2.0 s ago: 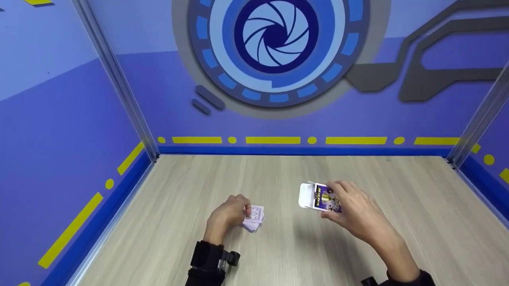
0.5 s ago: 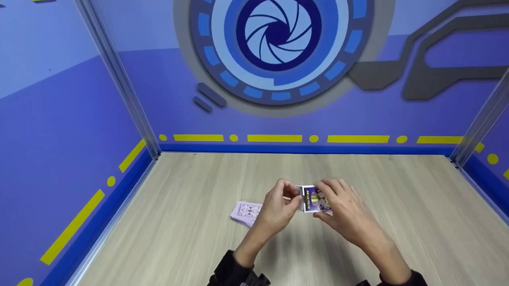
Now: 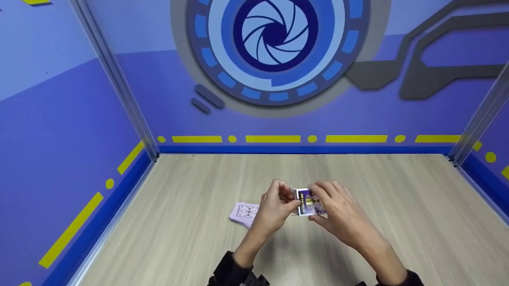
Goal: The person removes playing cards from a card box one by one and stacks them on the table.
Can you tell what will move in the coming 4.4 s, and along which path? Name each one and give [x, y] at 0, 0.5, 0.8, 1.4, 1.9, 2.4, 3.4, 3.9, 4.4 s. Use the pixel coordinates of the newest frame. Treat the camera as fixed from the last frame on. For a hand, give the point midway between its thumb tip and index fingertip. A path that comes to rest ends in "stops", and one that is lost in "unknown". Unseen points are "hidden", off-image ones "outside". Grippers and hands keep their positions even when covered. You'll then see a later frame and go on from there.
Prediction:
purple and white card box: [311, 202] [313, 201] [316, 200] [318, 198] [316, 198] [323, 195] stops
pink patterned playing card: hidden [295, 200] [290, 200] [287, 199] [287, 199] [272, 190] [248, 211] [250, 213] [257, 214]
left hand: [298, 200] [297, 199] [293, 195] [295, 204] [296, 205] [277, 192] [251, 215] [254, 218] [266, 220]
right hand: [312, 206] [313, 206] [316, 204] [318, 203] [316, 204] [324, 200] stops

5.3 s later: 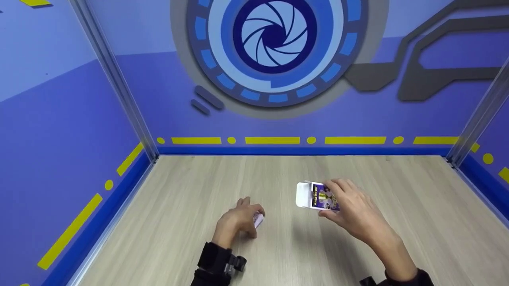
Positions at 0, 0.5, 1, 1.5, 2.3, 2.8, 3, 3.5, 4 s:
purple and white card box: [322, 196] [322, 197] [318, 199] [313, 204] [320, 199] stops
pink patterned playing card: [257, 219] [244, 215] stops
pink patterned playing card: hidden hidden hidden hidden [293, 198] [293, 197] [294, 197] [272, 192] [256, 199]
left hand: [261, 229] [277, 197] [300, 201] [299, 203] [291, 195] [296, 206] [295, 205] [274, 194] [255, 200]
right hand: [324, 202] [323, 202] [319, 204] [313, 209] [320, 204] stops

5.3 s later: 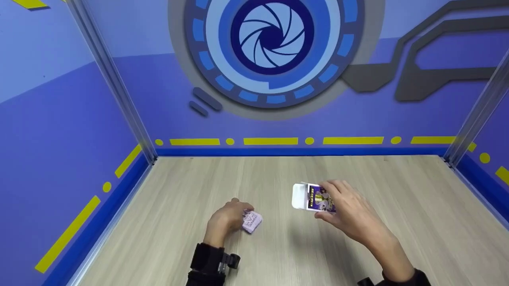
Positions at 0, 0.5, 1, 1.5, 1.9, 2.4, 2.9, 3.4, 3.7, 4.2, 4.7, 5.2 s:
pink patterned playing card: hidden hidden hidden hidden hidden hidden [293, 197] [291, 198] [289, 198] [285, 194] [266, 186] [256, 197]
left hand: [247, 219] [244, 209] [261, 180] [298, 196] [299, 199] [297, 201] [290, 191] [299, 204] [300, 206] [289, 202] [267, 191] [257, 198]

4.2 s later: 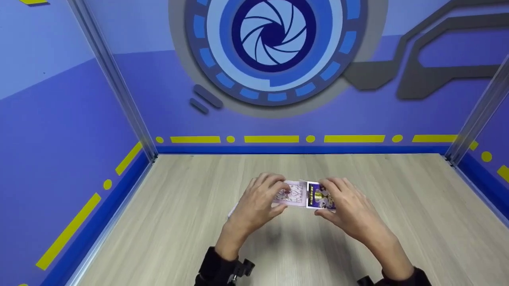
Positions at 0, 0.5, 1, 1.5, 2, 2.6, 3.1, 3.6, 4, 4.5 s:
pink patterned playing card: [289, 193] [272, 185] [258, 196] [256, 204] [253, 215] [253, 218] [245, 215] stops
left hand: [290, 200] [268, 189] [258, 196] [254, 205] [249, 215] [249, 215] [251, 199] [278, 181] [298, 195] [300, 197]

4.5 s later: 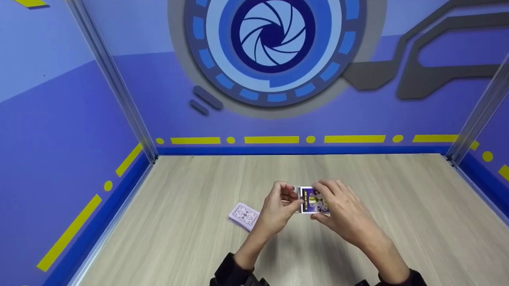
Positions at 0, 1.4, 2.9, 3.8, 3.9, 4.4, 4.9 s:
pink patterned playing card: hidden [290, 198] [262, 189] [251, 213] [251, 215] stops
left hand: [300, 198] [289, 198] [265, 192] [249, 213] stops

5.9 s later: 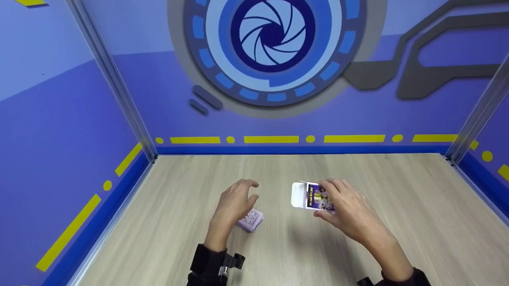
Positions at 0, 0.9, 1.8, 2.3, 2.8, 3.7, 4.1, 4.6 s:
pink patterned playing card: hidden hidden hidden [295, 201] [291, 195] [292, 198] [288, 194] [259, 196]
left hand: [261, 193] [299, 198] [299, 203] [297, 202] [286, 192] [297, 205] [286, 203] [256, 204]

